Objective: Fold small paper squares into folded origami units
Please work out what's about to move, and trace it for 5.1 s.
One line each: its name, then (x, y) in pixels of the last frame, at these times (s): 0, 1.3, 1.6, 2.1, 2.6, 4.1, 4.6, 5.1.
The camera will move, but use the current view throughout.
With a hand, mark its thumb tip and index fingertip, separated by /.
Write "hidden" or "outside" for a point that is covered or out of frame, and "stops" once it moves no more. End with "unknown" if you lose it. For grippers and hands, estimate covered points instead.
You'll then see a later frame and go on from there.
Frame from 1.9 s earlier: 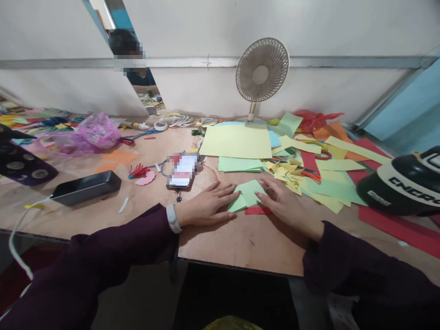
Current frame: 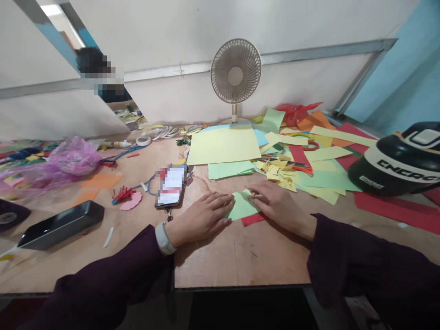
small red strip: (253, 219) (253, 219) (253, 219) (253, 219) (254, 222) (249, 227) stops
right hand: (251, 196)/(244, 192) (252, 213)/(246, 213) (252, 212)/(246, 213) (252, 214)/(246, 214) (251, 228)/(243, 201) (247, 222)/(236, 195) (250, 223)/(241, 196) (273, 210)/(266, 201)

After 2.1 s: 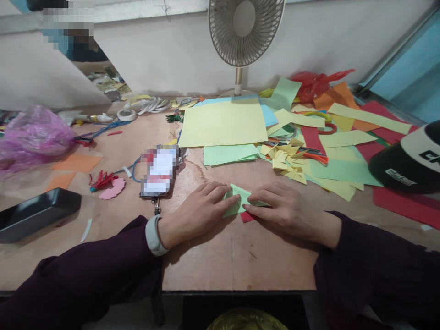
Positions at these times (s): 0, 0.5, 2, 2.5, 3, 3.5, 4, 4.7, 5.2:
light green origami paper: (239, 200) (239, 200) (238, 201) (240, 201) (245, 201) (236, 201) (232, 202) stops
small red strip: (249, 216) (256, 222) (246, 227) stops
left hand: (235, 213)/(239, 199) (231, 210)/(238, 199) (233, 213)/(240, 201) (232, 213)/(239, 201) (230, 211)/(237, 201) (226, 213)/(230, 205) (228, 227)/(236, 207) (227, 225)/(235, 205) (227, 222)/(233, 207)
right hand: (254, 211)/(246, 210) (251, 228)/(243, 195) (246, 218)/(235, 185) (250, 219)/(240, 187) (280, 207)/(270, 195) (245, 198)/(244, 190) (249, 202)/(248, 204) (252, 216)/(238, 216) (249, 220)/(234, 219)

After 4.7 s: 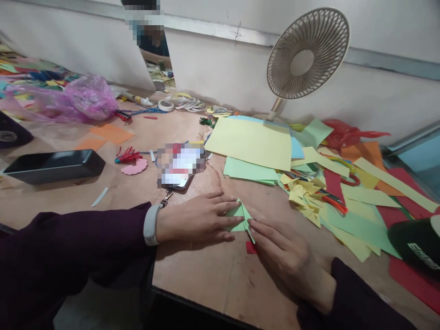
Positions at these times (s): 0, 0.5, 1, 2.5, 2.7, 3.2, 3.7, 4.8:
light green origami paper: (241, 218) (242, 218) (241, 218) (241, 218) (241, 218) (241, 219) (241, 219) (247, 228)
left hand: (234, 240)/(246, 222) (235, 237)/(243, 224) (235, 236)/(244, 223) (236, 237)/(244, 220) (236, 237)/(245, 221) (236, 237)/(244, 221) (236, 237)/(244, 222) (240, 271)/(261, 219)
right hand: (262, 240)/(248, 235) (258, 243)/(244, 237) (258, 240)/(244, 235) (258, 244)/(247, 236) (256, 243)/(246, 236) (255, 242)/(244, 237) (255, 243)/(245, 238) (253, 250)/(244, 247)

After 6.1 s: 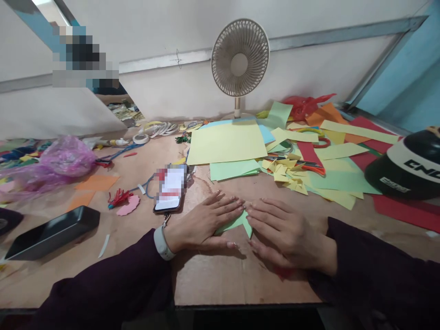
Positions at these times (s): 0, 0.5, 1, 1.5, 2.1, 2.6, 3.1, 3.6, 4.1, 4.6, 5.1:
light green origami paper: (239, 222) (239, 223) (237, 215) (248, 214) (252, 214) (254, 212) (249, 208) (248, 203) (247, 204) (247, 204) (247, 208)
small red strip: (283, 272) (290, 265) stops
left hand: (237, 252)/(248, 210) (237, 252)/(247, 210) (238, 244)/(241, 207) (234, 233)/(247, 214) (244, 259)/(250, 221) (245, 260)/(248, 219) (247, 269)/(249, 218) (254, 291)/(255, 218) (255, 290)/(253, 221) (255, 285)/(250, 221) (246, 298)/(257, 230)
right hand: (253, 238)/(249, 229) (248, 240)/(246, 227) (249, 228)/(246, 221) (263, 215)/(251, 212) (263, 216)/(263, 209) (265, 225)/(252, 211) (258, 212)/(256, 214) (249, 200)/(258, 202) stops

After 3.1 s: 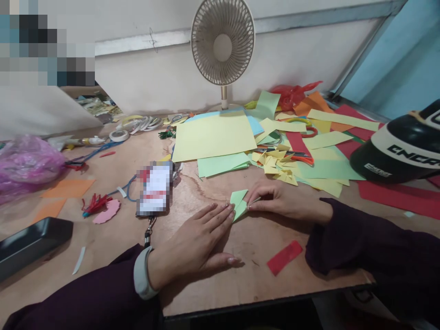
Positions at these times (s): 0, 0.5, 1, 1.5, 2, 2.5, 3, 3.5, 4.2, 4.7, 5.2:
left hand: (239, 269)/(240, 214) (247, 291)/(246, 215) (248, 290)/(244, 217) (248, 285)/(242, 217) (239, 299)/(248, 227) (243, 291)/(243, 218) (240, 288)/(245, 217) (243, 294)/(246, 217) (242, 298)/(243, 219) (244, 296)/(243, 222) (235, 242)/(221, 187)
right hand: (249, 208)/(248, 210) (240, 195)/(249, 198) (240, 195)/(248, 196) (240, 194)/(246, 196) (240, 194)/(247, 197) (242, 194)/(248, 197) (246, 188)/(248, 192) (241, 201)/(246, 191) (228, 196)/(233, 172) (233, 174)/(238, 177) (238, 198)/(236, 182)

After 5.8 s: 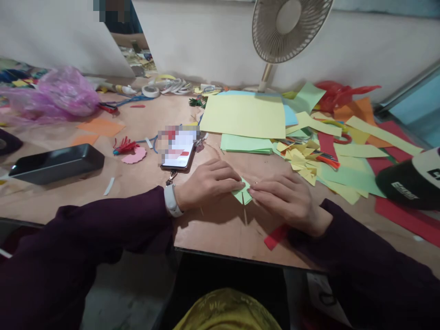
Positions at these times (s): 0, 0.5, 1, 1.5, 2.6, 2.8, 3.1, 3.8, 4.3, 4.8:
light green origami paper: (243, 192) (243, 191) (242, 190) (242, 189) (244, 189) (245, 190) (245, 188) (249, 181) stops
left hand: (238, 190)/(244, 190) (237, 193)/(240, 194) (233, 198)/(238, 201) (232, 200)/(236, 204) (234, 204)/(245, 202) (231, 204)/(241, 205) (232, 202)/(241, 198) (235, 209)/(252, 185) stops
right hand: (258, 196)/(249, 197) (249, 202)/(248, 202) (247, 191)/(252, 195) (245, 189)/(251, 190) (250, 200)/(263, 198) (255, 200)/(263, 199) (254, 205)/(268, 207) (251, 197)/(272, 211) (247, 200)/(261, 203) (256, 196)/(259, 198)

